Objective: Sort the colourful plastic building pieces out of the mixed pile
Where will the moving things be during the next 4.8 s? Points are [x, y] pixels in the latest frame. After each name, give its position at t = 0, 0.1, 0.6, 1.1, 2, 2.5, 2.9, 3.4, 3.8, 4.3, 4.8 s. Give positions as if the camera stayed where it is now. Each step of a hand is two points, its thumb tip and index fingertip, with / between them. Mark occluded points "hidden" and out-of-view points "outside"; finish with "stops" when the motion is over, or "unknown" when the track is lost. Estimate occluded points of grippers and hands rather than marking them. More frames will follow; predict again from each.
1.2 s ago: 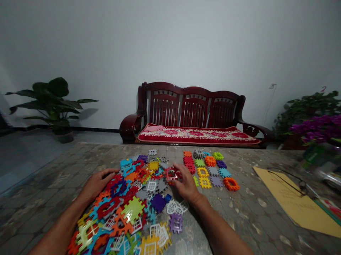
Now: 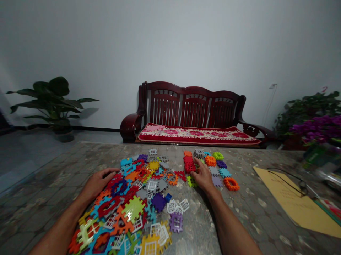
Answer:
grey square building piece: [162, 184] [162, 184] [162, 184] [162, 184] [159, 187] [157, 177] [159, 180] [162, 182] [161, 183] [203, 160] [216, 167]
right hand: [193, 172]/[194, 158] [193, 173]/[193, 158] [193, 172]/[194, 159] [182, 177]/[175, 170] [159, 192]/[151, 181] [160, 180]/[156, 177] unknown

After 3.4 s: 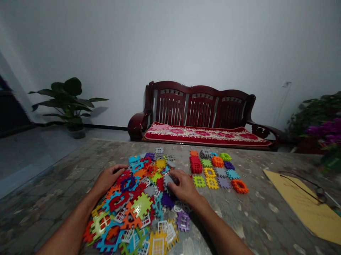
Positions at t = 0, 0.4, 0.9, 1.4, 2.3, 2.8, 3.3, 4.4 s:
grey square building piece: [168, 181] [168, 181] [209, 160] [223, 168] [221, 169] stops
grey square building piece: [168, 188] [168, 188] [168, 188] [168, 188] [168, 188] [168, 188] [168, 188] [176, 182]
right hand: [170, 184]/[167, 175] [169, 189]/[166, 175] [212, 168]/[207, 155] [229, 174]/[222, 162] [229, 175]/[220, 165] [229, 175]/[220, 166] [192, 177]/[186, 173] [182, 176]/[176, 173]

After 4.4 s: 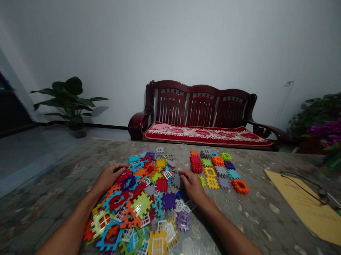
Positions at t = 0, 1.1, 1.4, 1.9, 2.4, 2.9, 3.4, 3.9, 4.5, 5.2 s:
grey square building piece: [176, 181] [179, 189] stops
left hand: [127, 168]/[128, 167] [136, 165]/[141, 161] [131, 154]/[136, 154] [147, 154]/[151, 153] [134, 165]/[139, 161] [135, 167]/[138, 163] [136, 168]/[138, 166] stops
right hand: [182, 176]/[176, 172] [185, 191]/[173, 181] [188, 192]/[174, 180] [184, 197]/[179, 187] [187, 199]/[180, 189] [186, 197]/[187, 188] [190, 202]/[181, 190] [190, 199]/[182, 189] [191, 196]/[181, 189] [191, 194]/[184, 192]

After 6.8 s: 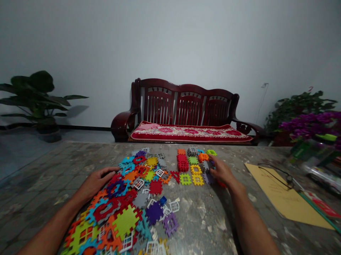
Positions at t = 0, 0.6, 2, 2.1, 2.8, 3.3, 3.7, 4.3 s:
dark purple square building piece: hidden hidden [154, 211] [153, 211] [165, 187] [172, 181] [170, 182] [171, 184]
right hand: [213, 170]/[208, 155] [213, 170]/[207, 160] [157, 217]/[152, 202] [154, 224]/[149, 205] [170, 180]/[166, 178] [176, 177]/[175, 172] [174, 179]/[173, 173] [177, 181]/[173, 174]

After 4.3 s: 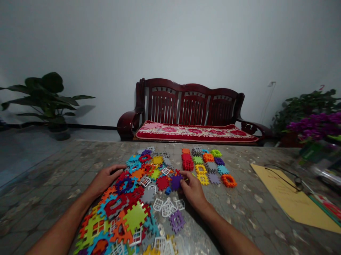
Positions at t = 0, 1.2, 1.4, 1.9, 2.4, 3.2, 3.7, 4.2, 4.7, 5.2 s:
dark purple square building piece: [176, 183] [187, 176] [187, 177] [216, 157] [223, 163] [231, 170] stops
right hand: [182, 180]/[179, 173] [191, 170]/[189, 170] [190, 171]/[189, 170] [218, 155]/[216, 151] unknown

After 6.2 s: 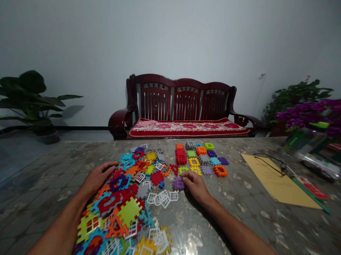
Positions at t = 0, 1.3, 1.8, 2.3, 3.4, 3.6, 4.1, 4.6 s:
right hand: [182, 179]/[181, 178] [183, 183]/[179, 180] [182, 182]/[178, 180] [183, 180]/[179, 179] [170, 181]/[166, 177] [158, 183]/[156, 177] [158, 186]/[155, 177] [159, 180]/[155, 178]

